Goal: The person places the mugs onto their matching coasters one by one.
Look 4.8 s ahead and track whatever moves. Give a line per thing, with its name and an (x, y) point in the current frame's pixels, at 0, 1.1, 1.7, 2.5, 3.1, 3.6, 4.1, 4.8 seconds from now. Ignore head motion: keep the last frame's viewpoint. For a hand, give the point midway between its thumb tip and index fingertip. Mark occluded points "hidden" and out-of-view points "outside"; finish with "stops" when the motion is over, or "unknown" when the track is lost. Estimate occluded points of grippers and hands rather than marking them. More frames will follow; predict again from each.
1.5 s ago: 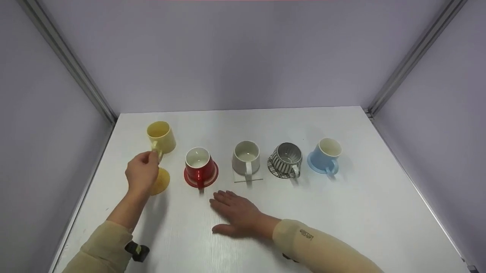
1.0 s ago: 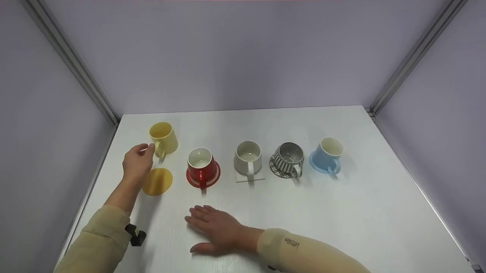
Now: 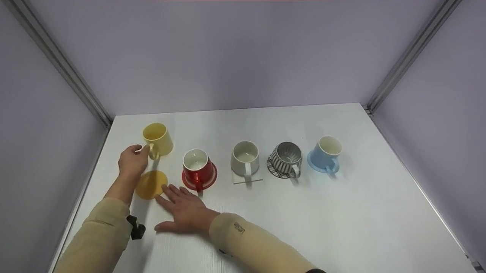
left hand: (141, 146) (146, 147) (152, 149) stops

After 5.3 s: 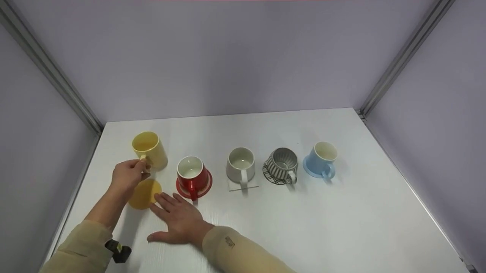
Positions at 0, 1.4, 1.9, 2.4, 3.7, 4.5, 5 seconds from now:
yellow mug: (150, 151) (146, 160) (144, 162) (142, 166) (136, 177) (136, 182) (136, 184)
left hand: (145, 163) (142, 172) (139, 175) (139, 181) (131, 192) (131, 199) (132, 200)

